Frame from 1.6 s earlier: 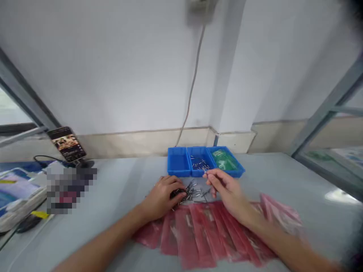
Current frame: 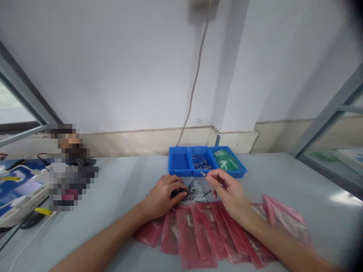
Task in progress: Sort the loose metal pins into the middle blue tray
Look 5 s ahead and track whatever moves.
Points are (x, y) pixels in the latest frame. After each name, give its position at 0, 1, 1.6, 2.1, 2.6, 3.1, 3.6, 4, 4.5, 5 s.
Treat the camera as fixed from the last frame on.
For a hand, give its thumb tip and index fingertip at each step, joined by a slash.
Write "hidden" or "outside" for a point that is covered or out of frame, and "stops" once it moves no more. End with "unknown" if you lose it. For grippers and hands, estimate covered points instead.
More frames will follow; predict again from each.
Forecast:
small metal pin: hidden hidden hidden hidden (202, 181) (206, 195) (203, 186) (206, 181) (203, 177) (202, 178)
right hand: (207, 176)/(207, 181) (208, 172)/(209, 178) (203, 179)/(201, 176) (203, 186)/(202, 191) (207, 182)/(207, 185) (210, 194)/(214, 196) (209, 186)/(209, 190) (210, 181)/(209, 186) (207, 179)/(208, 184) (208, 177)/(204, 182)

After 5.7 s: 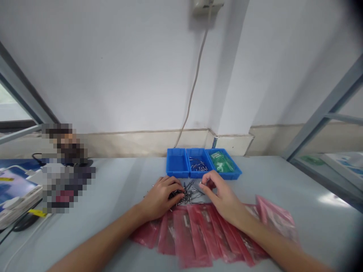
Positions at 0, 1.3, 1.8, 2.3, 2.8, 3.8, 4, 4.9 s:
small metal pin: (200, 184) (202, 179) (203, 175) (200, 178) (198, 181) (197, 183) (197, 184) hidden
right hand: (202, 183)/(204, 185) (204, 180)/(204, 183) (207, 176)/(202, 180) (205, 181)/(202, 182) (204, 183)/(202, 184) (201, 183)/(202, 187) (201, 185)/(202, 188) (200, 191)/(199, 190)

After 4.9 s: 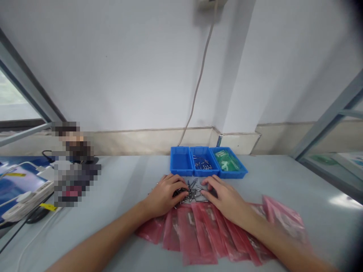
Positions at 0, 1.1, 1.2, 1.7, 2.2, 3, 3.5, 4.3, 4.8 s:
small metal pin: hidden (202, 187) (204, 186) (205, 180) (210, 180) (206, 177) (204, 179) (205, 178) (209, 174)
right hand: (204, 189)/(203, 188) (205, 186)/(208, 191) (206, 185)/(207, 189) (210, 177)/(205, 183) (207, 179)/(209, 184) (208, 178)/(210, 184) (207, 180)/(208, 183) (209, 177)/(207, 185) (213, 174)/(210, 182)

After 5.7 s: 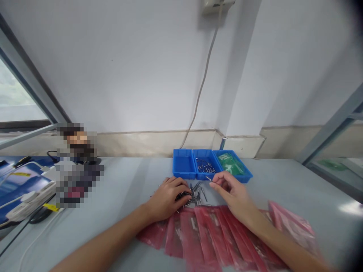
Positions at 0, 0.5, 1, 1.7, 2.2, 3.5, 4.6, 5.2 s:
small metal pin: (209, 179) (214, 173) (214, 177) (214, 175) (210, 183) (209, 179) (212, 175) (215, 177)
right hand: (211, 181)/(213, 183) (217, 175)/(214, 178) (213, 179)/(218, 183) (217, 177)/(213, 178) (210, 182)/(215, 186) (211, 182)/(213, 183) (217, 178)/(212, 181) (215, 179)/(217, 183)

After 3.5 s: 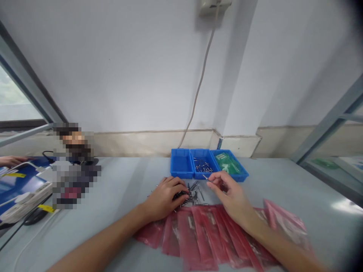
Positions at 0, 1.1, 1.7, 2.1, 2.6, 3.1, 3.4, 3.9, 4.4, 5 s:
left hand: (187, 196)/(189, 195) (187, 196)/(189, 196) (188, 196)/(189, 195) (187, 197)/(189, 195) (185, 191)/(181, 195) (172, 177)/(160, 189) (170, 174)/(159, 186) (165, 176)/(164, 186) (158, 178)/(159, 184) (162, 186)/(168, 196)

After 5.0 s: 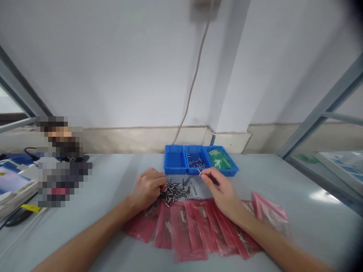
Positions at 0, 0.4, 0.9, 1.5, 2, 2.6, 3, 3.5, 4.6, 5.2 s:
left hand: (156, 182)/(162, 191) (153, 182)/(158, 192) (157, 171)/(165, 179) (154, 180)/(156, 191) (154, 174)/(162, 177) (154, 173)/(153, 183) (157, 175)/(150, 186) (158, 174)/(157, 187) (158, 172)/(166, 178) (154, 178)/(160, 185)

